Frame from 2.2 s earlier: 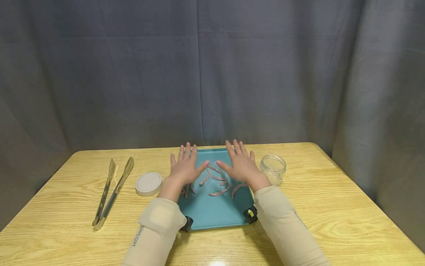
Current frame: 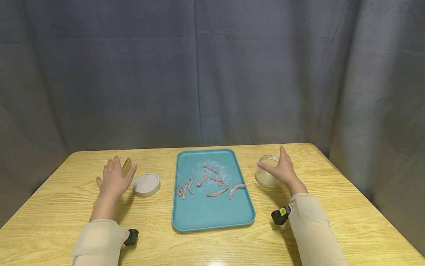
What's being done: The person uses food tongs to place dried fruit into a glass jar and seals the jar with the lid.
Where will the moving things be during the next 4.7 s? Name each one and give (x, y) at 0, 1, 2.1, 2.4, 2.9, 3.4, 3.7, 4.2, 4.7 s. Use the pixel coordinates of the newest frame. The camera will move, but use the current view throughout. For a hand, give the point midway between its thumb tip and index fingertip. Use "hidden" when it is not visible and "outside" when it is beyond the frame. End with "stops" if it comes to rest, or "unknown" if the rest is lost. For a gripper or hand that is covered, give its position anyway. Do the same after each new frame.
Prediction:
metal food tongs: (117, 177) (110, 188) (110, 187) (111, 183) (118, 176) (127, 176) (138, 177) (158, 181) (174, 189)
left hand: (132, 158) (120, 187) (116, 187) (118, 180) (127, 174) (138, 172) (148, 173) (167, 178) (181, 187)
right hand: (268, 153) (270, 161) (268, 166) stops

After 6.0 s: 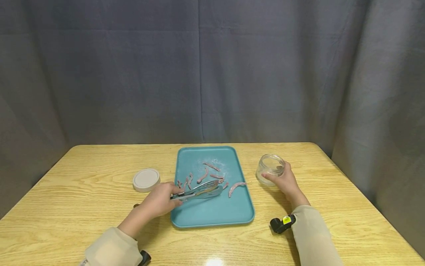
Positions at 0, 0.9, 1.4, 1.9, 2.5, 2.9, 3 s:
metal food tongs: (183, 196) (182, 195) (182, 195) (181, 189) (190, 171) (197, 160) (201, 157)
pink dried fruit strip: (219, 191) (219, 189) (220, 189) (222, 183) (231, 163) (237, 151) (241, 147)
left hand: (186, 193) (185, 193) (185, 193) (186, 188) (193, 171) (200, 161) (203, 158)

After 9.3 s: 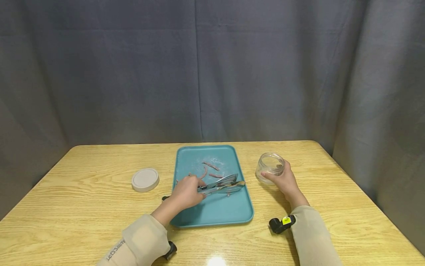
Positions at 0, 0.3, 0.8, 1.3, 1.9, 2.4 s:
metal food tongs: (206, 189) (206, 190) (205, 189) (206, 187) (207, 176) (209, 158)
curved pink dried fruit strip: (233, 188) (233, 188) (233, 187) (234, 183) (237, 168) (241, 148)
left hand: (207, 187) (208, 188) (207, 187) (208, 185) (209, 175) (212, 158)

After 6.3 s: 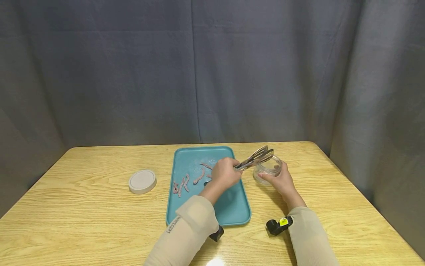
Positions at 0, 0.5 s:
metal food tongs: (242, 166) (232, 159)
left hand: (241, 166) (232, 160)

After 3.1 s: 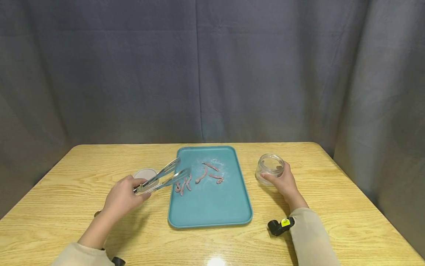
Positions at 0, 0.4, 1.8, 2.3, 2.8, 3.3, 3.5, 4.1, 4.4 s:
metal food tongs: (146, 187) (145, 193) (144, 196) (144, 196) (145, 190) (150, 176) (155, 168) (171, 157) (187, 152)
curled pink dried fruit strip: (179, 188) (179, 188) (178, 187) (178, 186) (179, 178) (183, 163) (188, 156) (203, 146) (219, 140)
left hand: (153, 185) (152, 191) (152, 195) (152, 194) (153, 188) (160, 175) (162, 168) (177, 158) (191, 151)

